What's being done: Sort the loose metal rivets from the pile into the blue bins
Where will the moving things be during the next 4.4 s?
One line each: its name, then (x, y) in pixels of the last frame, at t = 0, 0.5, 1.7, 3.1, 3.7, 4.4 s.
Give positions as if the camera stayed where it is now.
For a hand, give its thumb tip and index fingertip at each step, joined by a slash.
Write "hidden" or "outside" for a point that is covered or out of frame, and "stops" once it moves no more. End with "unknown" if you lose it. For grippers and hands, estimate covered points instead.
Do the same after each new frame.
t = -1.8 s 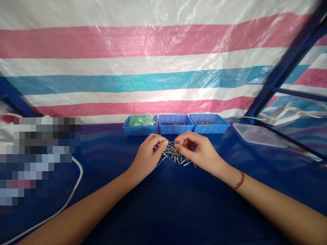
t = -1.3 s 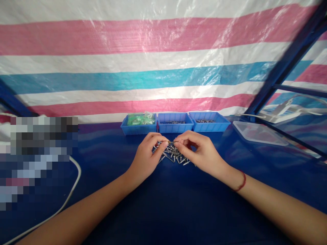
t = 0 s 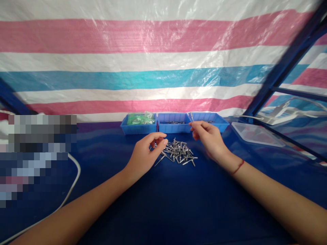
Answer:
silver metal rivet: hidden hidden (162, 150) (170, 142) (170, 142) (202, 116)
left hand: (166, 141)/(166, 137) (157, 143)/(160, 144) (159, 150)/(164, 150) (169, 143)/(169, 141) (168, 143)/(169, 143) (160, 139)/(162, 141)
right hand: (191, 124)/(189, 127) (201, 121)/(198, 121) (179, 139)/(177, 142) (172, 147)/(168, 149) (173, 145)/(170, 145) (202, 116)/(200, 122)

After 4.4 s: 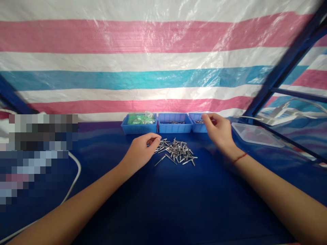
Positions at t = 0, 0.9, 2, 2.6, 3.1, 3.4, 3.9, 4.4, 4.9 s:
silver metal rivet: hidden (163, 141) (173, 142) (168, 143) (200, 115) hidden hidden hidden hidden
silver metal rivet: hidden hidden hidden hidden hidden hidden (162, 143) (170, 143) (172, 143)
left hand: (160, 139)/(162, 140) (162, 143)/(162, 146) (172, 146)/(173, 145) (171, 145)/(170, 143) (160, 136)/(163, 137) (158, 144)/(161, 145) (162, 145)/(162, 148) (167, 145)/(169, 147) (170, 147)/(171, 146)
right hand: (202, 116)/(200, 122) (180, 137)/(178, 139) (175, 143)/(174, 143) (172, 147)/(169, 148) (197, 121)/(195, 124) (201, 119)/(201, 122) (182, 133)/(183, 135) (174, 145)/(173, 145) (176, 144)/(173, 145)

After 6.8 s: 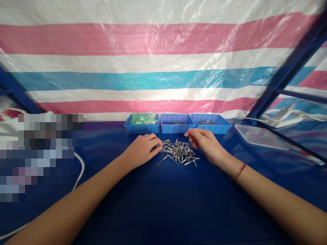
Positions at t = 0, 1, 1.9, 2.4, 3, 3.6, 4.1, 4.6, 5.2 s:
silver metal rivet: hidden (170, 140) (175, 143) (172, 143) (215, 116) hidden hidden hidden hidden
silver metal rivet: hidden hidden hidden hidden hidden hidden (171, 142) (174, 143) (184, 124)
left hand: (162, 147)/(162, 148) (166, 139)/(169, 140) (173, 146)/(175, 145) (172, 146)/(172, 145) (169, 147)/(173, 145) (160, 147)/(161, 150) (164, 141)/(167, 143) (172, 148)/(173, 146) (171, 146)/(170, 145)
right hand: (188, 129)/(186, 137) (176, 143)/(175, 147) (178, 144)/(175, 144) (175, 147)/(174, 150) (210, 117)/(208, 120) (188, 129)/(187, 137) (176, 147)/(175, 145) (178, 144)/(176, 145) (188, 130)/(186, 135)

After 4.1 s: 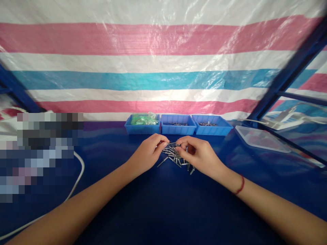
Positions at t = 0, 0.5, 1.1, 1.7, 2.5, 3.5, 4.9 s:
silver metal rivet: (172, 143) (175, 145) (185, 126) hidden hidden hidden hidden
silver metal rivet: hidden hidden hidden hidden (176, 142) (172, 146) (167, 137)
left hand: (165, 142)/(168, 144) (174, 150)/(174, 147) (172, 148)/(171, 146) (159, 149)/(162, 149) (171, 141)/(174, 139) (172, 147)/(171, 147) (167, 140)/(170, 131)
right hand: (177, 148)/(176, 146) (179, 146)/(177, 146) (189, 132)/(188, 137) (204, 121)/(201, 124) (180, 144)/(178, 146) (177, 149)/(174, 150) (174, 155)/(172, 150)

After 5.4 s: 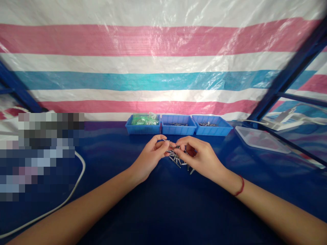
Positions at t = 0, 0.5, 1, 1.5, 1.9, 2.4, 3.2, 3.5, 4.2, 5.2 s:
silver metal rivet: (167, 141) (166, 140) (169, 142) (177, 134) hidden hidden hidden hidden hidden hidden
silver metal rivet: hidden hidden hidden hidden hidden (167, 140) (176, 142) (176, 144) (196, 119) hidden
left hand: (170, 141)/(168, 140) (173, 139)/(170, 144) (175, 145)/(172, 142) (173, 144)/(171, 136) (162, 143)/(165, 141) (161, 140)/(163, 143) (172, 146)/(175, 144) (173, 147)/(176, 145) (170, 145)/(171, 141) (169, 146)/(170, 148)
right hand: (176, 150)/(177, 149) (177, 151)/(176, 149) (180, 147)/(179, 148) (182, 139)/(183, 144) (209, 121)/(211, 124) (184, 136)/(184, 134) (182, 145)/(182, 148) (182, 148)/(181, 150) (194, 127)/(193, 130) (176, 151)/(174, 147)

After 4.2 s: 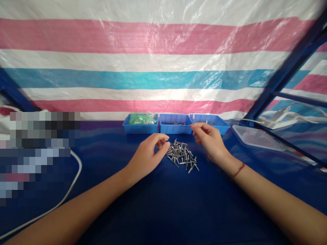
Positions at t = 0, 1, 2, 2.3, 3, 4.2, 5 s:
silver metal rivet: hidden (170, 146) (176, 142) (176, 143) (212, 116) hidden hidden
left hand: (167, 144)/(169, 140) (167, 146)/(168, 148) (170, 144)/(170, 145) (171, 145)/(172, 145) (161, 151)/(162, 148) (175, 148)/(176, 148) (174, 148)/(173, 145)
right hand: (192, 126)/(191, 129) (174, 150)/(172, 146) (177, 145)/(174, 146) (180, 147)/(176, 145) (212, 118)/(211, 118) (179, 147)/(180, 147) (178, 144)/(177, 146)

